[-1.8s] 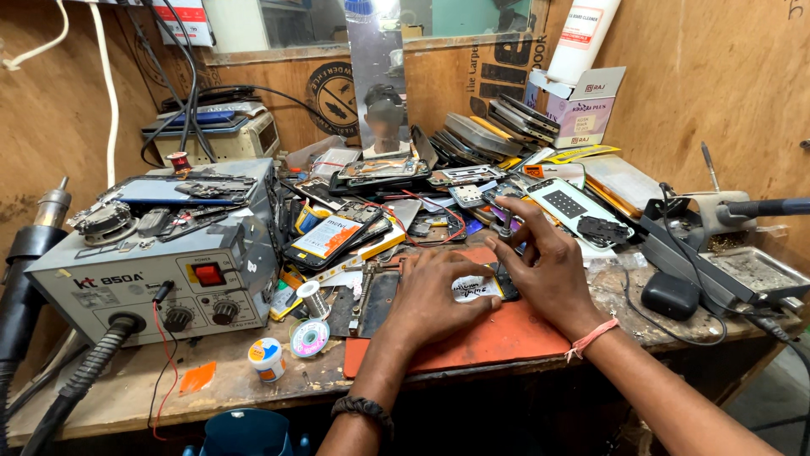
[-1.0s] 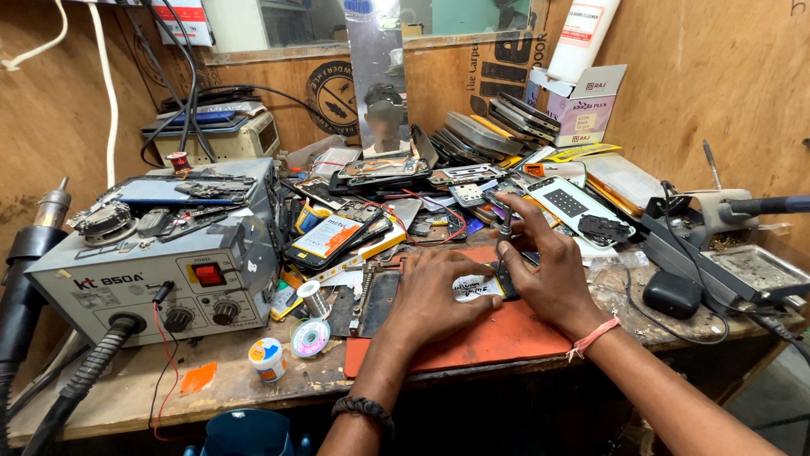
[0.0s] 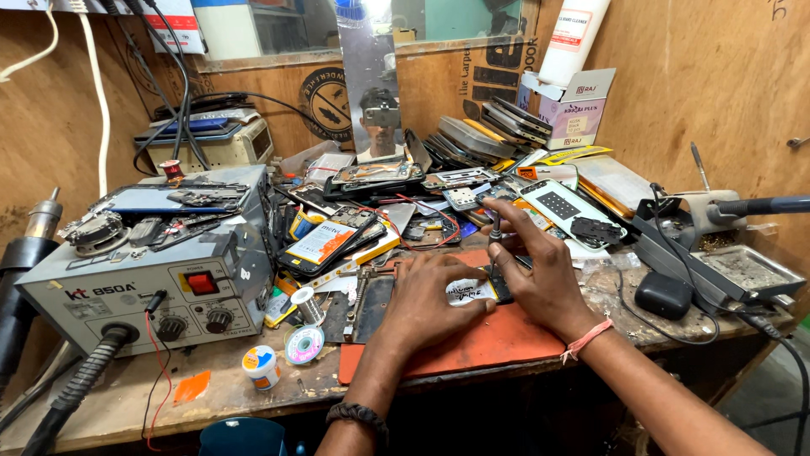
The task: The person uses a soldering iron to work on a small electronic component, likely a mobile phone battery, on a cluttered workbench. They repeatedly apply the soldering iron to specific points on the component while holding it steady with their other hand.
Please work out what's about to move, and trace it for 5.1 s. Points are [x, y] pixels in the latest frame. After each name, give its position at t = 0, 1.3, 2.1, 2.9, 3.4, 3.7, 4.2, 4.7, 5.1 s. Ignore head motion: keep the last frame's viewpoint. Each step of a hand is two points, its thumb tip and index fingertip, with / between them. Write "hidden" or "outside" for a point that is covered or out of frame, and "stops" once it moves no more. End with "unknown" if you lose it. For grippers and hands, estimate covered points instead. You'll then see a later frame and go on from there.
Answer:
small silver precision screwdriver: [495, 237] [497, 236] [496, 233] [506, 233] [515, 230] [489, 266] [490, 270] [530, 237] [532, 245]
left hand: [490, 310]/[478, 281] [491, 310]/[479, 279] [491, 309]/[477, 280] [492, 310]/[480, 280] [480, 289]/[477, 277] [453, 282]/[470, 270] [455, 284]/[469, 272] [494, 311]/[478, 275] [491, 308]/[482, 278]
right hand: [492, 247]/[488, 201] [488, 249]/[491, 199] [493, 245]/[490, 197] [482, 247]/[496, 203] [497, 236]/[513, 190] [490, 269]/[478, 227] [484, 274]/[475, 231] [539, 227]/[546, 202] [545, 233]/[547, 209]

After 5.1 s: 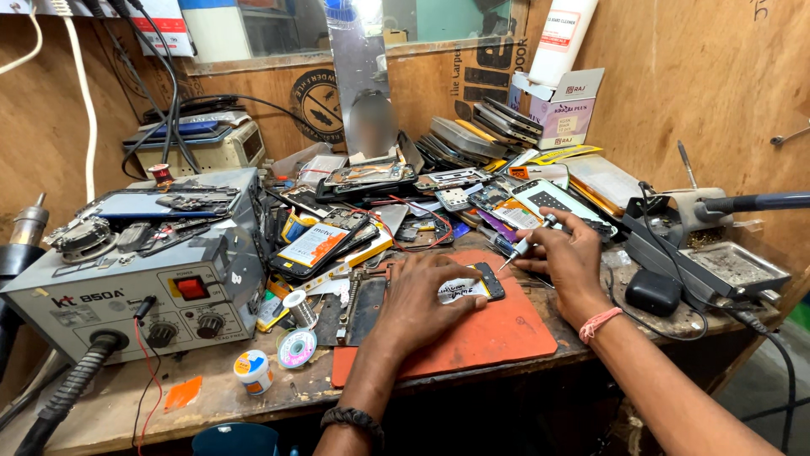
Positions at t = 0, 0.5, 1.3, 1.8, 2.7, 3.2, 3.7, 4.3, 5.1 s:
small silver precision screwdriver: [524, 246] [520, 251] [520, 253] [522, 253] [523, 249] [530, 238] [523, 240] [521, 242] [506, 237]
left hand: [484, 310]/[475, 279] [485, 309]/[472, 280] [485, 309]/[473, 280] [485, 309]/[473, 281] [485, 304]/[498, 277] [484, 304]/[499, 278] [485, 309]/[491, 284] [484, 307]/[492, 284] [482, 308]/[481, 273]
right hand: [536, 233]/[538, 210] [528, 236]/[531, 215] [527, 236]/[531, 217] [528, 236]/[533, 217] [526, 235]/[533, 209] [531, 228]/[553, 204] [517, 239]/[533, 198] [517, 242]/[530, 202] [498, 247]/[497, 203]

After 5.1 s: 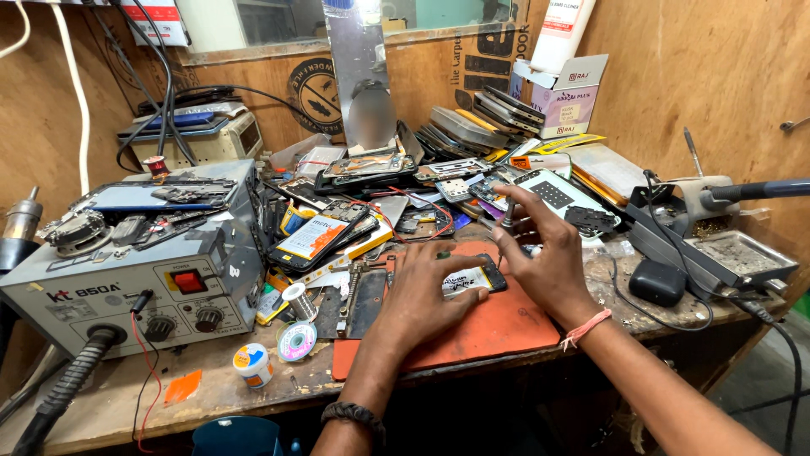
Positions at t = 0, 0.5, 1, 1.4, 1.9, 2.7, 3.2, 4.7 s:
left hand: [482, 298]/[481, 262] [484, 298]/[481, 269] [483, 298]/[475, 263] [484, 299]/[471, 263] [482, 300]/[467, 261] stops

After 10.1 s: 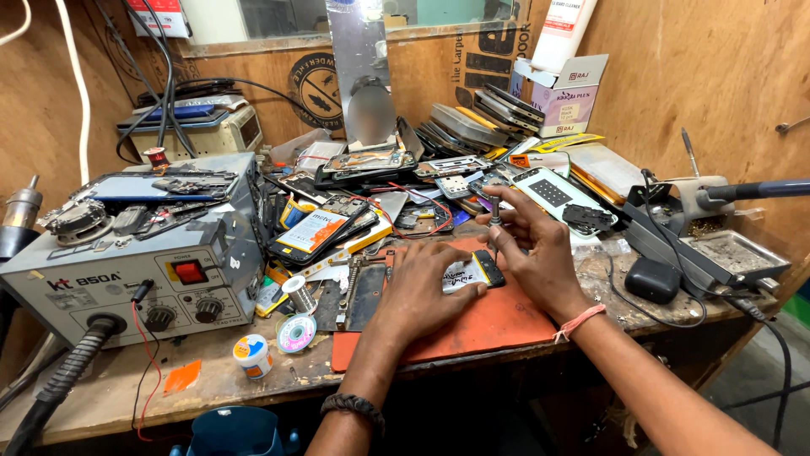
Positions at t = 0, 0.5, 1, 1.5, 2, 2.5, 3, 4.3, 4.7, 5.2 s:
small silver precision screwdriver: [495, 223] [498, 223] [497, 222] [497, 223] [502, 224] [510, 219] [474, 250] [514, 227] [522, 228] [521, 225]
left hand: [481, 294]/[465, 261] [480, 293]/[464, 260] [481, 295]/[465, 259] [482, 293]/[466, 258] [481, 294]/[466, 259] [438, 218]/[461, 239] [388, 210]/[451, 230] [472, 258]/[460, 239] [475, 276]/[463, 242] [481, 293]/[467, 257]
right hand: [493, 231]/[487, 187] [485, 233]/[490, 190] [482, 232]/[490, 188] [486, 232]/[489, 187] [484, 235]/[497, 190] [498, 223]/[514, 185] [483, 245]/[470, 213] [525, 218]/[531, 204] [527, 215]/[543, 199] [527, 218]/[553, 190]

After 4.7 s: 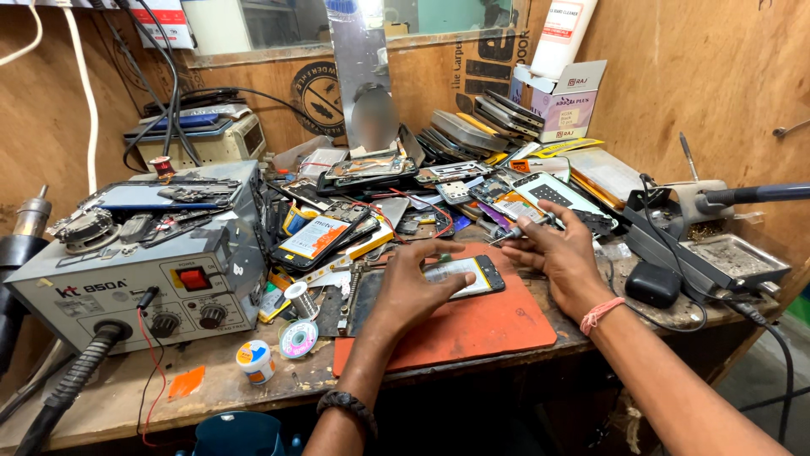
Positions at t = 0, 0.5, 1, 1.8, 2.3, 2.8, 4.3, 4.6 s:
left hand: [473, 280]/[460, 247] [478, 297]/[465, 262] [477, 297]/[466, 264] [477, 298]/[458, 258] [473, 304]/[438, 261] [469, 303]/[433, 231] [469, 303]/[433, 230] [468, 299]/[422, 257]

